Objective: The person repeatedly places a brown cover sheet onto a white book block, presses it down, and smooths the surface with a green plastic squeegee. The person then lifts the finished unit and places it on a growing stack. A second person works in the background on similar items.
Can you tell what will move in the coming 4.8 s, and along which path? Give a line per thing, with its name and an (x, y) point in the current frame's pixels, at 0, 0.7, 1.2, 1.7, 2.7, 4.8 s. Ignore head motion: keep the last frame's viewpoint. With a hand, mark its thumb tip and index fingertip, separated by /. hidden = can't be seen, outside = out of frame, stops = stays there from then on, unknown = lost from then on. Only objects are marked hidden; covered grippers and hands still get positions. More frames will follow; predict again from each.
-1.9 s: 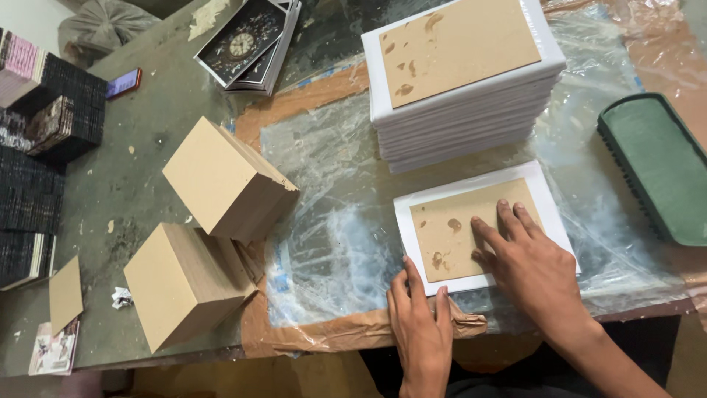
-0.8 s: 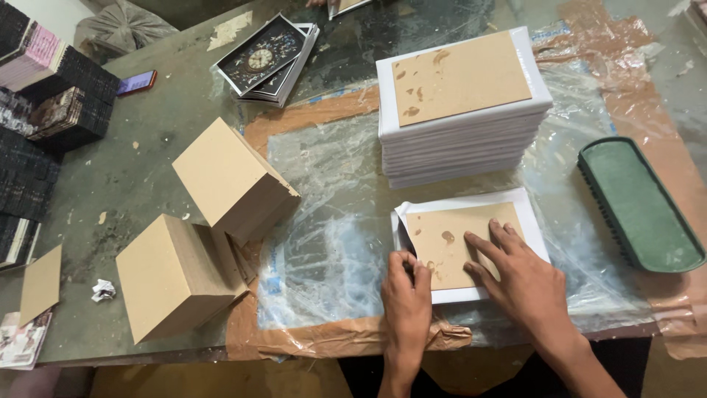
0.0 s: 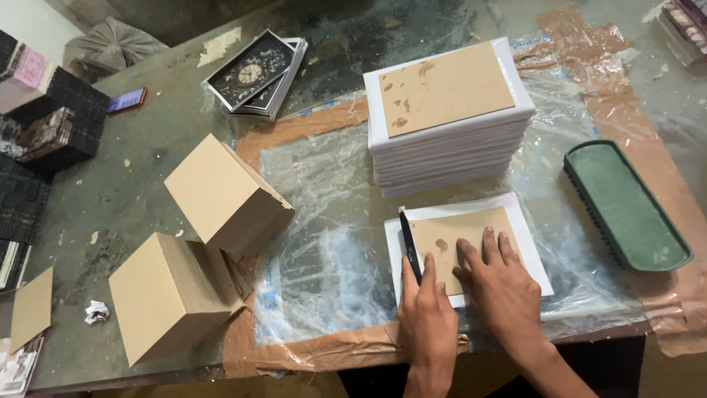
green plastic brush: (626, 206) (626, 206) (626, 206) (626, 206) (632, 188) hidden
brown board glued to white sheet: (464, 251) (437, 228) (417, 214) (438, 84) (439, 93) (439, 93)
left hand: (440, 285)/(421, 248) (408, 266)/(373, 224) (390, 257)/(354, 217) (408, 111)/(399, 74) (422, 219)/(412, 173) (285, 235)/(253, 204)
right hand: (457, 270)/(462, 241) (661, 346)/(652, 327) (628, 336)/(623, 316) (628, 324)/(626, 305) (602, 216)/(621, 185) unknown

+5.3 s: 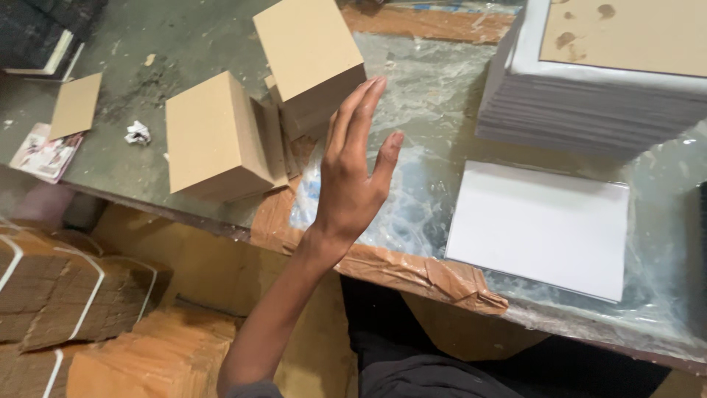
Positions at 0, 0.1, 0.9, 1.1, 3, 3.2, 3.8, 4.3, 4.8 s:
green plastic brush: (703, 232) (703, 232) outside outside hidden outside stops
brown cardboard cover board: (308, 46) (308, 46) (308, 46) (308, 46) (313, 60) (310, 54) (306, 22) (341, 13) (549, 222)
left hand: (400, 134)/(384, 81) (397, 134)/(380, 82) (471, 256)/(488, 188) (469, 256)/(485, 188) (371, 65)/(317, 59) (367, 74)/(338, 68) (359, 49)/(322, 67) (330, 74)/(339, 52) (479, 257)/(512, 234)

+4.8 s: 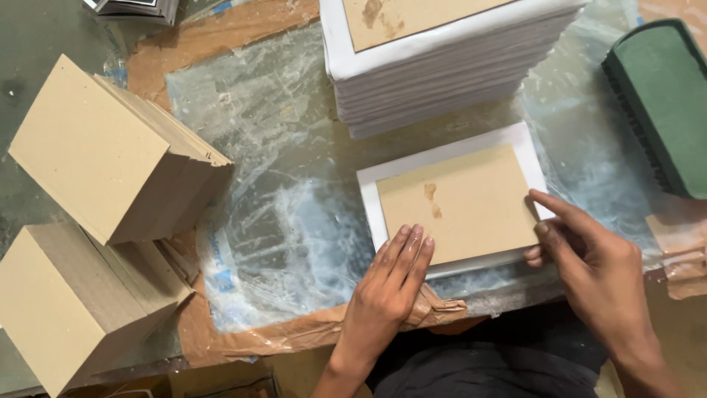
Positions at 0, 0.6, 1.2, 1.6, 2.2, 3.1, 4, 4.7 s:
green plastic brush: (666, 108) (666, 108) (666, 108) (666, 108) (666, 108) (666, 108) (666, 108) (662, 143)
brown cardboard cover board: (460, 207) (455, 203) (456, 203) (479, 215) (472, 212) (472, 223) outside outside
white paper sheet: (455, 203) (455, 203) (455, 203) (466, 205) (468, 203) (470, 209) outside outside
left hand: (410, 274)/(428, 238) (405, 274)/(427, 237) (409, 259)/(420, 225) (410, 216)/(372, 179) (391, 202)/(373, 195) (423, 242)/(376, 168) (401, 154)/(348, 96) (406, 260)/(386, 192)
right hand: (540, 237)/(536, 199) (534, 230)/(525, 197) (520, 224)/(520, 200) (470, 238)/(472, 202) (463, 234)/(465, 199) (553, 259)/(544, 221) (706, 231)/outside (635, 161)/outside

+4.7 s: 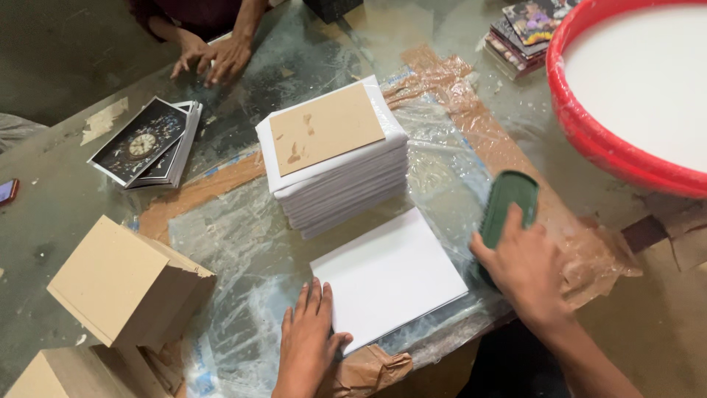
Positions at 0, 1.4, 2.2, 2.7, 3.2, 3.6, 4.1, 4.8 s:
green plastic brush: (505, 224) (467, 241) (275, 311) (335, 276) (503, 220) (496, 222) stops
brown cardboard cover board: (108, 280) (108, 280) (108, 280) (108, 280) (127, 252) (310, 237) (383, 289) (380, 288)
left hand: (347, 340)/(325, 283) (478, 329)/(471, 307) outside outside (187, 233)/(148, 257) (259, 301)/(250, 275) (363, 355)/(365, 317) (354, 329)/(347, 303)
right hand: (474, 235)/(517, 207) (443, 262)/(460, 217) (259, 335)/(273, 284) (343, 322)/(326, 269) (483, 248)/(481, 213) (453, 291)/(441, 260) (434, 299)/(426, 273) (417, 292)/(416, 275)

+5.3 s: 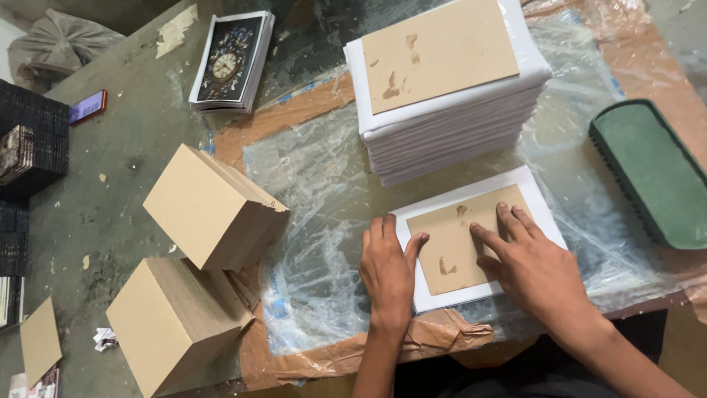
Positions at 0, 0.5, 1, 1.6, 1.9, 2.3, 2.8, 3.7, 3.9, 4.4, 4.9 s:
left hand: (426, 237)/(392, 215) (425, 237)/(393, 219) (424, 235)/(392, 214) (425, 234)/(389, 213) (426, 231)/(391, 216) (420, 246)/(398, 248) (452, 294)/(411, 264) (448, 284)/(411, 258) (444, 282)/(412, 256) (435, 279)/(412, 253) (418, 275)/(408, 265)
right hand: (483, 261)/(473, 224) (482, 261)/(473, 225) (482, 258)/(476, 225) (480, 257)/(478, 226) (481, 255)/(478, 225) stops

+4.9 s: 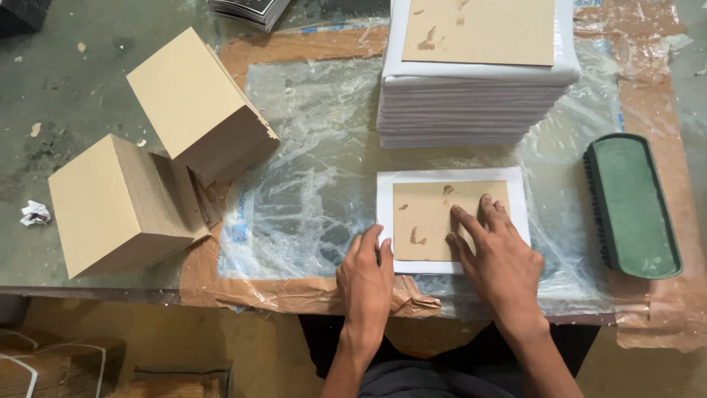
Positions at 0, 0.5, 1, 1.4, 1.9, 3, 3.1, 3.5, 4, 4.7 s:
green plastic brush: (633, 206) (633, 206) (633, 206) (633, 206) (633, 206) (658, 190) (657, 181) outside outside (645, 183)
brown cardboard cover board: (453, 221) (452, 220) (449, 219) (457, 220) (453, 219) (526, 12) stops
white paper sheet: (453, 221) (452, 220) (451, 219) (461, 219) (462, 220) (526, 19) stops
left hand: (384, 239)/(377, 228) (379, 228)/(370, 229) (399, 215)/(389, 208) (417, 234)/(389, 176) (416, 235)/(384, 187) (404, 242)/(398, 171) (399, 259)/(400, 187) (390, 211)/(400, 166) (388, 223)/(393, 165) (392, 259)/(394, 177)
right hand: (451, 234)/(456, 208) (450, 234)/(455, 209) (451, 235)/(457, 209) (452, 236)/(459, 204) (569, 294)/(568, 264) (611, 219)/(648, 190) (615, 193)/(654, 160) outside outside (601, 194)/(617, 157)

